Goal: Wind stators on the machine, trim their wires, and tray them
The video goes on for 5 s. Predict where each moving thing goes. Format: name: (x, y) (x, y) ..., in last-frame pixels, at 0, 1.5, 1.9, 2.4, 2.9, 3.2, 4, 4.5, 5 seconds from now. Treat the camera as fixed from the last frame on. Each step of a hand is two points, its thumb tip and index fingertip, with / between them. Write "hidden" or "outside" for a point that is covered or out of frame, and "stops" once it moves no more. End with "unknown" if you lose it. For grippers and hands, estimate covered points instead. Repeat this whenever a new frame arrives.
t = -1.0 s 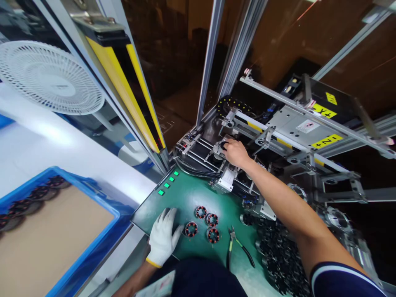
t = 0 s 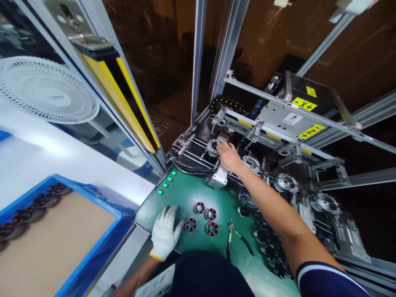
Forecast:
unwound black stator core: hidden (263, 190) (255, 161) (250, 161) stops
unwound black stator core: hidden hidden hidden hidden (247, 211) (242, 209) (284, 202) (291, 179) (290, 178)
right hand: (221, 154)/(214, 148) (262, 193)/(255, 195) (252, 166)/(248, 165) (247, 171)/(247, 164) (256, 220)/(254, 214) (241, 215)/(240, 211) (287, 206)/(276, 204) (290, 185)/(284, 183) (289, 183)/(286, 182)

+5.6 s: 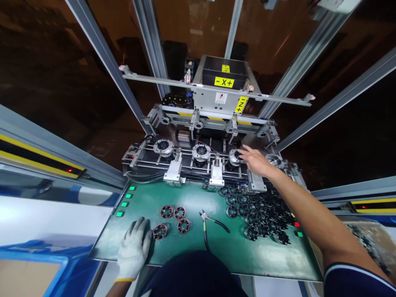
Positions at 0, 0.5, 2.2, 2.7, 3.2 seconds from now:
unwound black stator core: hidden (242, 202) (275, 157) stops
right hand: (246, 161)/(237, 158) (238, 198)/(236, 189) (276, 162)/(271, 161) (282, 166)/(270, 161) (301, 242)/(304, 231)

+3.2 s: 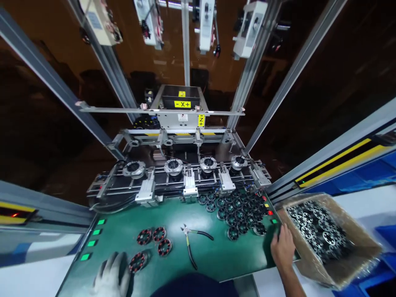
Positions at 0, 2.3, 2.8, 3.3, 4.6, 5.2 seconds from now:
copper-wound stator: (137, 262) (137, 262) (137, 262) (137, 262) outside outside

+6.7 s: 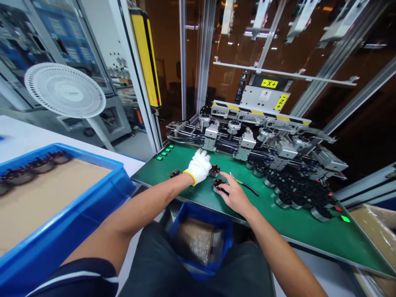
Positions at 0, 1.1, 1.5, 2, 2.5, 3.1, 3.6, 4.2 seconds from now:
copper-wound stator: (214, 171) (214, 171) (214, 171) (214, 171) (214, 171) (230, 179) (249, 227) (211, 232)
copper-wound stator: (220, 186) (206, 180) (208, 180) (204, 178) stops
left hand: (209, 173)/(209, 167) (200, 191)/(207, 177) (207, 187)/(204, 180) (217, 177)/(217, 168) (227, 187)/(221, 184) (233, 186)/(230, 181) (241, 225)/(244, 224) (207, 246)/(206, 197)
right hand: (217, 190)/(215, 190) (207, 176)/(206, 179) (206, 185)/(208, 189) (236, 194)/(236, 189) (227, 181)/(228, 187) (241, 201)/(237, 199) (258, 226)/(235, 207) (246, 238)/(237, 224)

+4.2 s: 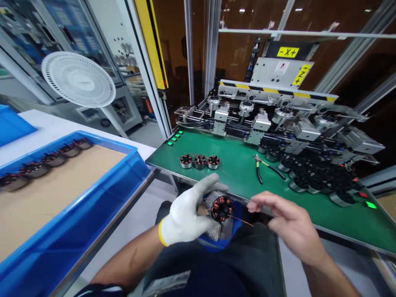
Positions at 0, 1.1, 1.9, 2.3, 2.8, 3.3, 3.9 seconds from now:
copper-wound stator: (222, 209) (218, 219) (181, 189) (178, 191) (180, 196) (179, 197) (199, 216)
wire cutters with green-black handles: (260, 164) (260, 164) (259, 166) (264, 175) (224, 235) (222, 233) (223, 193)
left hand: (217, 221)/(216, 176) (216, 230)/(218, 202) (187, 202)/(178, 176) (187, 204)/(174, 178) (188, 209)/(174, 180) (187, 210)/(175, 182) (195, 236)/(204, 197)
right hand: (258, 214)/(248, 202) (230, 227)/(222, 227) (251, 173)/(263, 165) (267, 181)/(264, 174) (232, 284)/(219, 232) (223, 262)/(211, 255) (224, 218)/(213, 188)

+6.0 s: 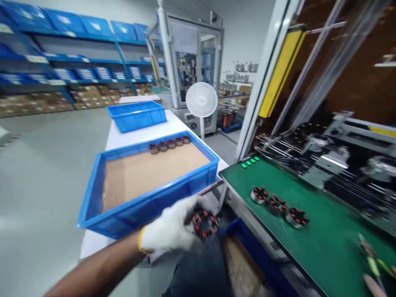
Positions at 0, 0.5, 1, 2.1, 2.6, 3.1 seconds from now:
copper-wound stator: (204, 224) (141, 156) (143, 151) hidden hidden hidden
left hand: (201, 241)/(210, 210) (148, 150)/(141, 152) (191, 145)/(179, 125) (251, 201)/(255, 193) (251, 199)/(252, 195) (253, 210)/(248, 204)

